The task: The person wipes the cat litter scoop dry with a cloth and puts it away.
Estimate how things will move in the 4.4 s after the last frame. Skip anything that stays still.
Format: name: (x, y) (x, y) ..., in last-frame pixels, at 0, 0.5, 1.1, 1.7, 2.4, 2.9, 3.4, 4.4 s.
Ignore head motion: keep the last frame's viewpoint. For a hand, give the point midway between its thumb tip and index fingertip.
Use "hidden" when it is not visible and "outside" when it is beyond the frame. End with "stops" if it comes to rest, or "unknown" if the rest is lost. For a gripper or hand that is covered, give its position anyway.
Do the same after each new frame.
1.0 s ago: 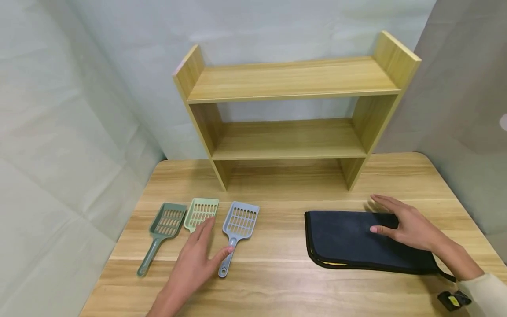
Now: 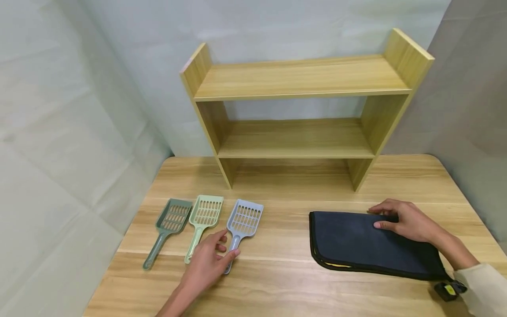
light blue litter scoop: (242, 227) (242, 227) (241, 226) (243, 223) (251, 216) (252, 210) (261, 210) (279, 203)
dark gray and yellow cloth: (372, 242) (373, 242) (372, 242) (362, 241) (351, 232) (345, 216) (340, 223) (342, 227)
left hand: (225, 242) (227, 247) (219, 243) (217, 237) (226, 227) (227, 221) (235, 219) (256, 207)
right hand: (364, 219) (365, 223) (368, 222) (367, 226) (359, 215) (358, 200) (351, 195) (331, 185)

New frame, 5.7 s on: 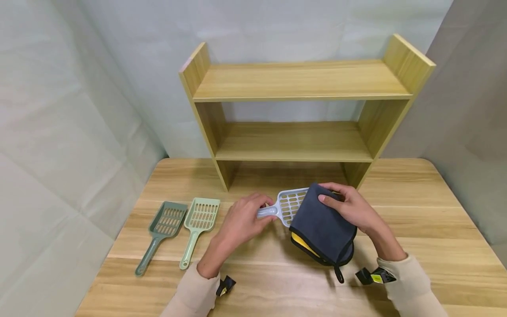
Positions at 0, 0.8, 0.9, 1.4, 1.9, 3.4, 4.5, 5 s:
dark gray and yellow cloth: (322, 227) (321, 230) (321, 231) (314, 238) (319, 231) (313, 238) (309, 233) (315, 230)
left hand: (266, 213) (270, 215) (271, 216) (276, 220) (271, 216) (274, 218) (273, 217) (269, 214)
right hand: (309, 192) (304, 197) (301, 199) (292, 206) (302, 200) (295, 207) (295, 204) (303, 201)

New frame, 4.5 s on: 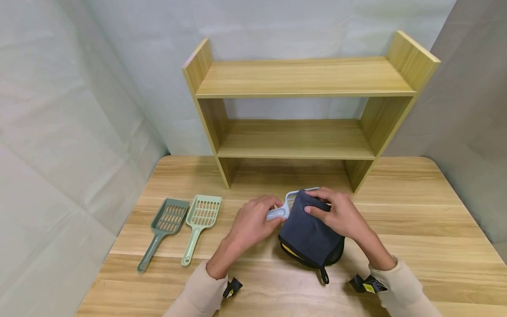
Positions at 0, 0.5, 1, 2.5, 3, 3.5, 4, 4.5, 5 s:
light blue litter scoop: (291, 207) (289, 205) (288, 205) (270, 189) (280, 197) (288, 199) (287, 197) (279, 194) (285, 195)
dark gray and yellow cloth: (311, 231) (317, 227) (320, 226) (329, 211) (325, 215) (315, 224) (313, 224) (324, 216) (316, 222)
left hand: (275, 214) (272, 212) (269, 210) (246, 196) (254, 203) (262, 205) (263, 202) (254, 199) (259, 201)
right hand: (297, 202) (305, 199) (306, 199) (322, 182) (317, 182) (309, 188) (310, 190) (321, 185) (311, 189)

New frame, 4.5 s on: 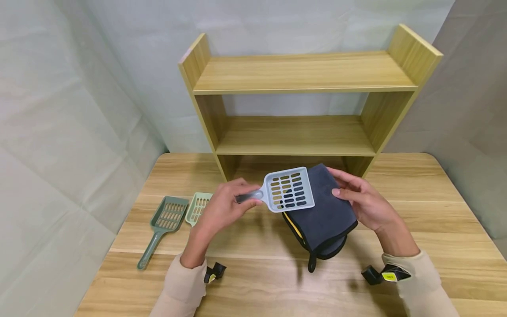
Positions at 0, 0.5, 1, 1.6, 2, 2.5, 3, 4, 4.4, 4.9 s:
light blue litter scoop: (278, 192) (284, 193) (286, 193) (277, 190) (281, 189) (284, 188) (277, 188) (279, 200) (282, 205) (288, 209)
dark gray and yellow cloth: (323, 213) (316, 219) (309, 225) (321, 216) (311, 222) (306, 227) (322, 216) (328, 202) (326, 203) (316, 218)
left hand: (253, 197) (258, 199) (261, 200) (252, 196) (255, 195) (258, 196) (251, 195) (252, 203) (257, 208) (262, 211)
right hand: (320, 182) (311, 186) (307, 191) (316, 185) (308, 189) (302, 193) (317, 184) (323, 175) (319, 178) (307, 189)

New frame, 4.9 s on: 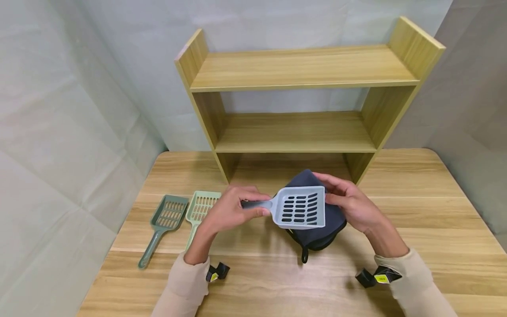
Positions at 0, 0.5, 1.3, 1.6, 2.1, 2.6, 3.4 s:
light blue litter scoop: (288, 207) (283, 206) (292, 210) (287, 206) (285, 207) (292, 211) (275, 195)
dark gray and yellow cloth: (316, 216) (327, 208) (318, 219) (327, 214) (328, 211) (320, 218) (323, 218)
left hand: (263, 209) (258, 207) (266, 211) (262, 208) (259, 208) (265, 212) (249, 199)
right hand: (307, 187) (318, 183) (308, 189) (313, 187) (317, 185) (309, 191) (316, 186)

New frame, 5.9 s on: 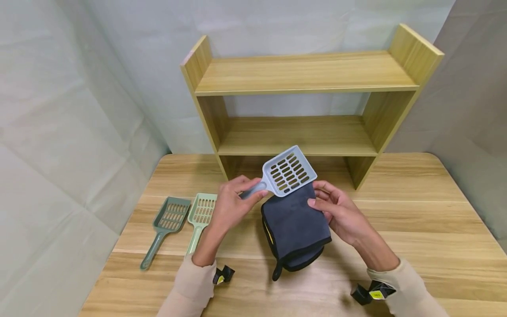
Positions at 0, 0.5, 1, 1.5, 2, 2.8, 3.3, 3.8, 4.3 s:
dark gray and yellow cloth: (296, 225) (299, 225) (306, 221) (300, 220) (290, 222) (308, 225) (298, 224) (293, 229) (311, 212)
right hand: (300, 196) (302, 195) (310, 192) (304, 191) (296, 193) (311, 197) (303, 196) (297, 199) (316, 186)

